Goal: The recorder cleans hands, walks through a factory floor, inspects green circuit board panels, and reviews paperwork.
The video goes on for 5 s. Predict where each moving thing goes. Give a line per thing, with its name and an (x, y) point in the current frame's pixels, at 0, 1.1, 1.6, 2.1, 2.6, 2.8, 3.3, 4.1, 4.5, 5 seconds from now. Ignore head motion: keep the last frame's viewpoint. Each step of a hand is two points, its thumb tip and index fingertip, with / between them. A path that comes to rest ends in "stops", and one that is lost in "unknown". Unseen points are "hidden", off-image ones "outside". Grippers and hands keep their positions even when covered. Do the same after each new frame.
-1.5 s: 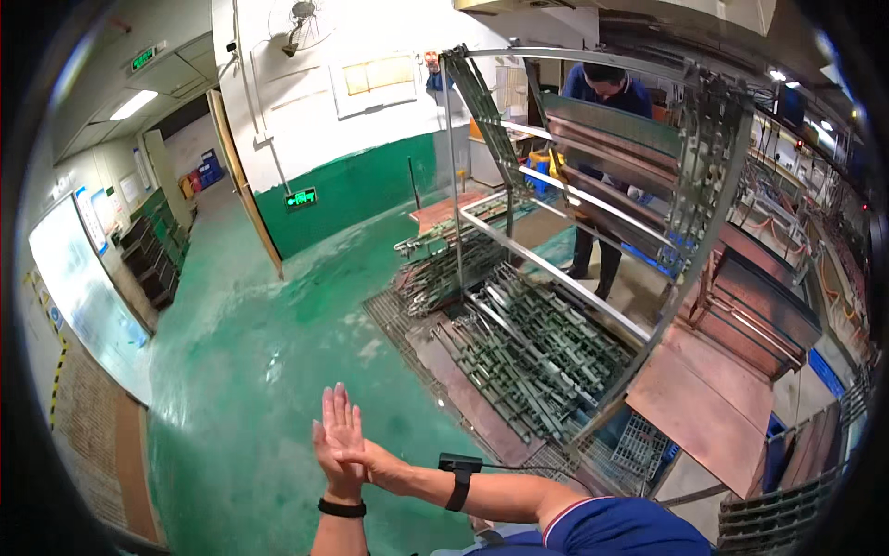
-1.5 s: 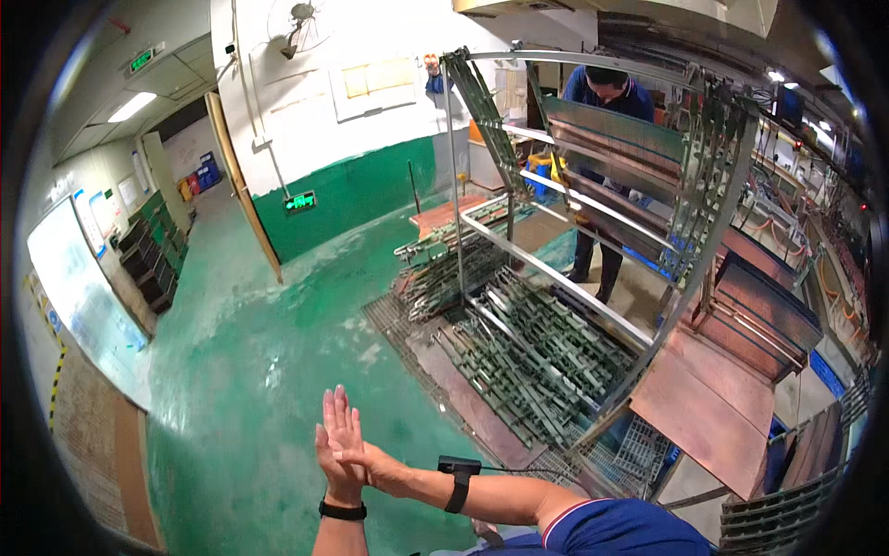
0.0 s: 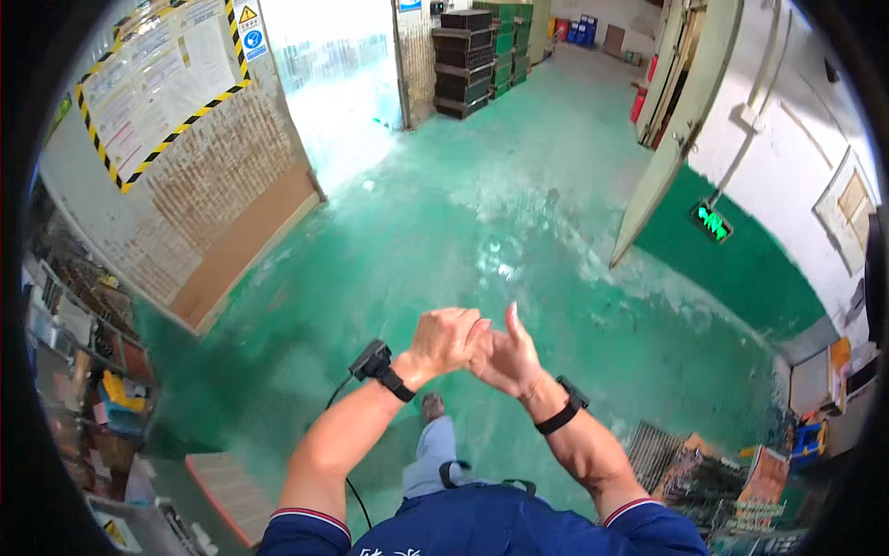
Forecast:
left hand: (485, 337)/(470, 337) (383, 103)/(388, 106) (355, 82)/(356, 84) (354, 99)/(356, 103) (443, 62)/(444, 65) (462, 58)/(459, 62) (508, 62)/(505, 64) (523, 89)/(520, 92) (502, 90)/(499, 94) (516, 84)/(515, 88)
right hand: (515, 313)/(455, 339) (384, 111)/(381, 103) (383, 56)/(382, 57) (400, 61)/(406, 64) (441, 62)/(438, 64) (459, 53)/(455, 57) (513, 59)/(504, 62) (581, 84)/(581, 89) (583, 115)/(582, 115) (575, 93)/(575, 94)

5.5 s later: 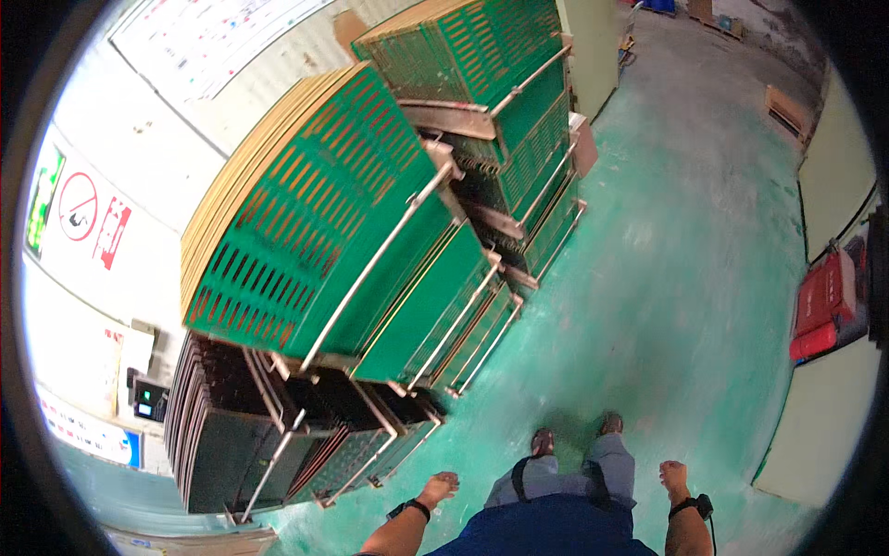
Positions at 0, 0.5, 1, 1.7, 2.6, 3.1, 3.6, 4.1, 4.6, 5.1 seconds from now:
left hand: (454, 481)/(457, 479) (476, 484)/(475, 484) (504, 467)/(500, 466) (541, 487)/(534, 488) (548, 544)/(549, 540) outside outside outside outside outside
right hand: (661, 465)/(661, 465) (663, 373)/(663, 378) (665, 341)/(665, 347) (666, 336)/(662, 325) (571, 361)/(575, 353) (545, 394)/(551, 386) (498, 483)/(501, 475) (437, 525)/(440, 517) (374, 539)/(377, 532) (344, 544)/(350, 538)

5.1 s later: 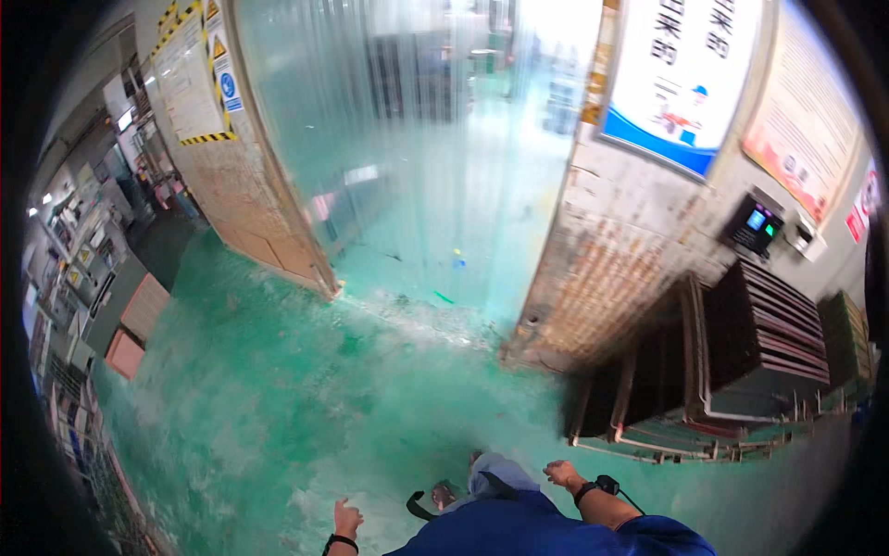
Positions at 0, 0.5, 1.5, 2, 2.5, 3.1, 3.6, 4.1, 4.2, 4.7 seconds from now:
clear plastic strip curtain: (410, 153) (410, 153) (375, 122) (336, 166) hidden hidden hidden hidden hidden hidden
left hand: (353, 515)/(345, 504) (331, 433)/(318, 428) (341, 157)/(326, 145) (337, 161)/(320, 158) (422, 167)/(419, 168) (469, 165)/(470, 168) (496, 154)/(495, 156) (569, 117)/(569, 120) (576, 114)/(576, 117) (574, 105)/(574, 108)
right hand: (539, 470)/(541, 468) (437, 291)/(443, 282) (585, 182)/(606, 186) (531, 227)/(535, 232) (527, 200)/(530, 204) (570, 171)/(574, 179) (563, 207)/(561, 210) (585, 126)/(584, 128) (581, 119)/(579, 120) (578, 105)/(575, 107)

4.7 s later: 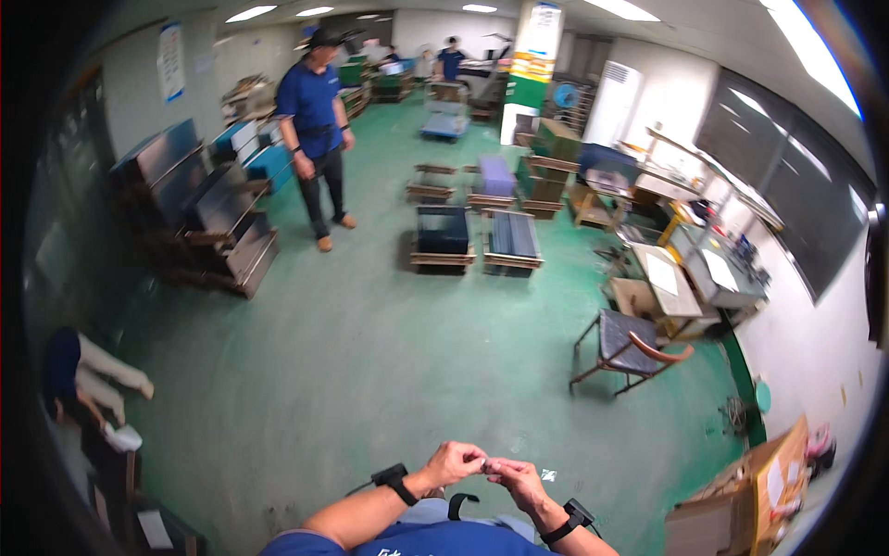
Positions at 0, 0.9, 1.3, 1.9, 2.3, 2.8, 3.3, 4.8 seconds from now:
left hand: (482, 460)/(484, 459) (352, 311)/(354, 318) (331, 267)/(319, 277) (304, 251)/(307, 256) (299, 268)/(303, 274) (319, 248)/(318, 257) (341, 186)/(341, 190) (361, 154)/(359, 158)
right hand: (496, 466)/(488, 464) (369, 318)/(358, 317) (367, 275)/(364, 279) (344, 241)/(345, 248) (351, 222)/(350, 228) (379, 186)/(377, 190) (384, 162)/(384, 167) (424, 131)/(423, 134)

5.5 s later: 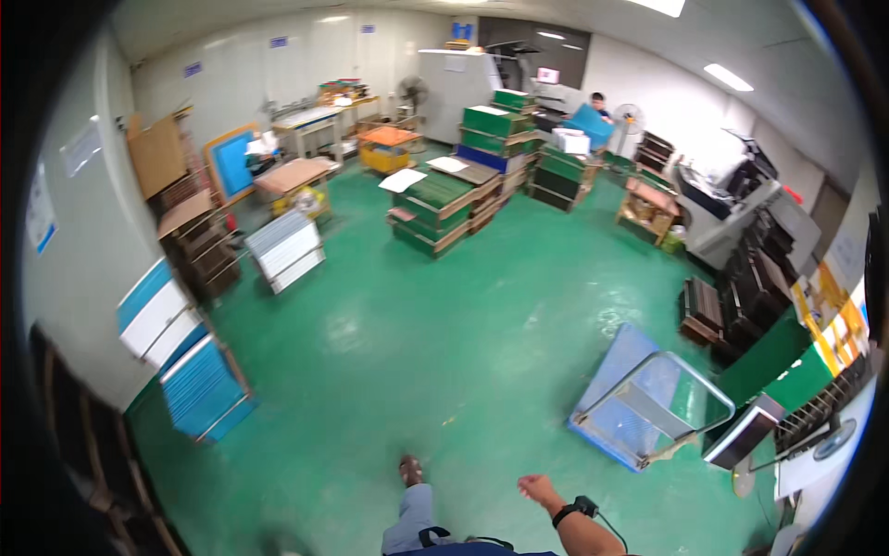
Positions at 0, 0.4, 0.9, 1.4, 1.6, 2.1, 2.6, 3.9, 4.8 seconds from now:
left hand: outside (332, 440)/(329, 437) (338, 395)/(333, 401) (315, 287)/(315, 290) (307, 241)/(309, 242) (313, 228)/(315, 230) (317, 184)/(318, 186) (320, 179)/(317, 181) (320, 170)/(319, 170)
right hand: (522, 485)/(521, 489) (524, 456)/(523, 463) (459, 319)/(463, 322) (410, 237)/(412, 242) (414, 234)/(415, 236) (390, 181)/(391, 184) (390, 176)/(391, 178) (376, 183)/(376, 186) (374, 167)/(376, 172)

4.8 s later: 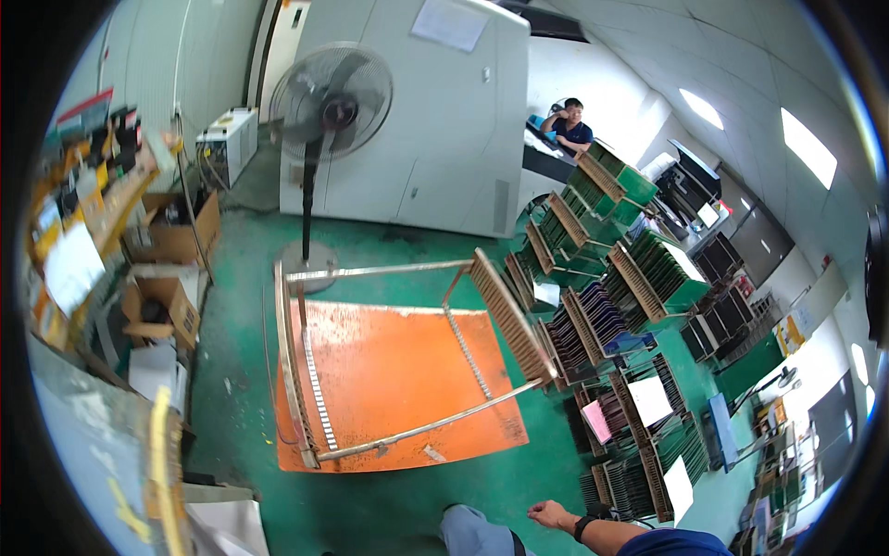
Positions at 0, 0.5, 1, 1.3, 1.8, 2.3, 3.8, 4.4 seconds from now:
large white paper sheet: (229, 531) (574, 482) (729, 353) (796, 349) (798, 334) (798, 322) (795, 341) (768, 302)
left hand: outside (484, 511)/(487, 507) (663, 415)/(657, 413) (740, 394)/(731, 369) (736, 382)/(730, 377) (734, 346)/(729, 344) (730, 409)/(730, 394) (724, 324)/(708, 311)
right hand: (527, 516)/(529, 514) (521, 495)/(485, 514) (668, 416)/(662, 407) (723, 385)/(719, 375) (720, 384)/(719, 367) (728, 396)/(720, 387) (731, 390)/(712, 383) (748, 370)/(713, 352)

